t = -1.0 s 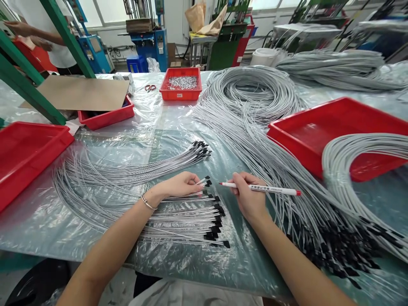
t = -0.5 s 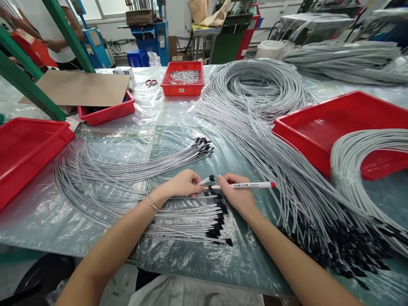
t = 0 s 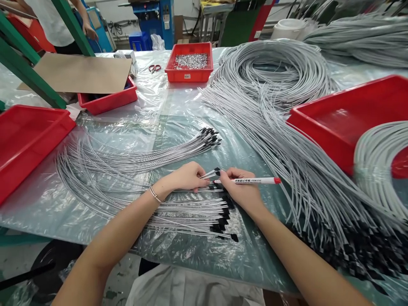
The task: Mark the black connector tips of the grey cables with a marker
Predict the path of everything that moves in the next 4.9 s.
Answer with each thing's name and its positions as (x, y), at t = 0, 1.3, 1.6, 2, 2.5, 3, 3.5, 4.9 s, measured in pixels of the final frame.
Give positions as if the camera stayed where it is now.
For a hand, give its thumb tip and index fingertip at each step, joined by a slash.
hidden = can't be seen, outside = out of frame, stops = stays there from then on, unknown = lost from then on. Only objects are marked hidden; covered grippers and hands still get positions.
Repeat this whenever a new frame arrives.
white marker with red end: (249, 181) (258, 178) (250, 178) (250, 177) (277, 179) (272, 178) (252, 177) (250, 180)
few grey black-tipped cables: (208, 174) (210, 172) (209, 172) (209, 172) (211, 172) (212, 176) (213, 180) (213, 182)
left hand: (212, 183)/(198, 185) (213, 178)/(203, 185) (214, 179)/(202, 186) (213, 179)/(201, 186) (216, 177)/(207, 186) (217, 177)/(212, 184) (216, 183)/(209, 185) (216, 185)/(208, 187)
right hand: (221, 173)/(228, 186) (229, 169)/(230, 182) (222, 170)/(226, 181) (222, 170)/(228, 183) (243, 164)/(243, 179) (240, 164)/(240, 178) (224, 169)/(228, 181) (224, 172)/(231, 185)

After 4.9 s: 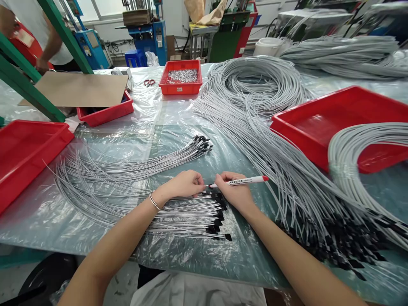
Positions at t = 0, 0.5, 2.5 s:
white marker with red end: (240, 182) (240, 181) (219, 202)
left hand: (209, 188)/(202, 191) (209, 188)/(203, 192) outside
right hand: (216, 176)/(223, 188) (216, 177)/(223, 189) (212, 184)/(209, 188)

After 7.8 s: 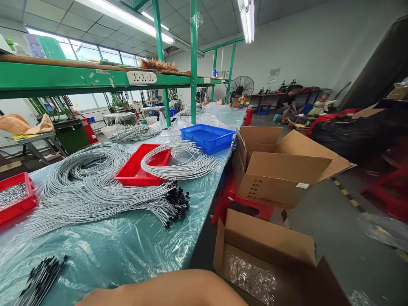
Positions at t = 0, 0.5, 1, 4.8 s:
white marker with red end: hidden outside (101, 290) (117, 241)

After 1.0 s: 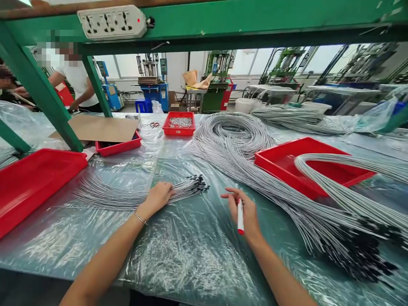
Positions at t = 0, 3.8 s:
white marker with red end: (240, 216) (252, 196)
left hand: (176, 192)/(171, 192) (209, 222)/(197, 222)
right hand: (227, 197)/(225, 190) (241, 187)/(233, 188)

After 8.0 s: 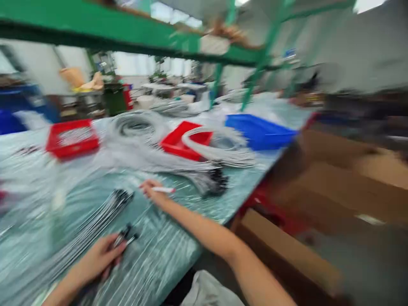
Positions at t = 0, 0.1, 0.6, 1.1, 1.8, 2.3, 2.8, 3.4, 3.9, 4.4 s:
white marker with red end: (159, 190) (167, 192) (155, 220) (154, 220) (159, 210) (156, 195) (157, 198) (153, 222) (152, 222) (157, 204)
left hand: (129, 249)/(123, 259) (127, 248)/(119, 260) (126, 243)/(115, 256) (126, 246)/(115, 255) (126, 247)/(116, 258) unknown
right hand: (143, 189)/(141, 192) (142, 190)/(141, 196) (132, 230)/(142, 236) (135, 230)/(143, 236) (139, 219)/(145, 228) (142, 194)/(142, 201) (142, 201)/(142, 209) (133, 231)/(141, 236) (133, 232)/(142, 237) (143, 206)/(147, 214)

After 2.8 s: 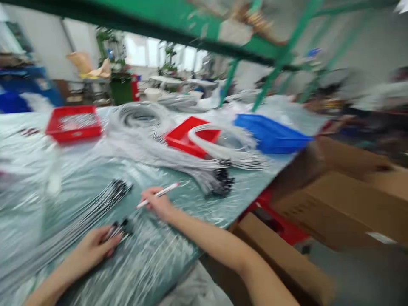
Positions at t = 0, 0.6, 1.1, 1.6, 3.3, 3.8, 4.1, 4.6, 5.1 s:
white marker with red end: (161, 193) (155, 219) (154, 220) (162, 199) (148, 226) (144, 224) (154, 204) (145, 209) (148, 210)
small bunch of grey black-tipped cables: hidden (115, 240) (117, 239) (106, 240) (106, 236) (108, 233) (109, 232) stops
right hand: (144, 195)/(143, 204) (131, 228)/(141, 234) (132, 229)/(142, 235) (145, 200)/(149, 210) (129, 222)/(130, 218) (127, 232)/(128, 223) (137, 197)/(133, 198) (124, 217)/(132, 221) (127, 218)/(137, 223)

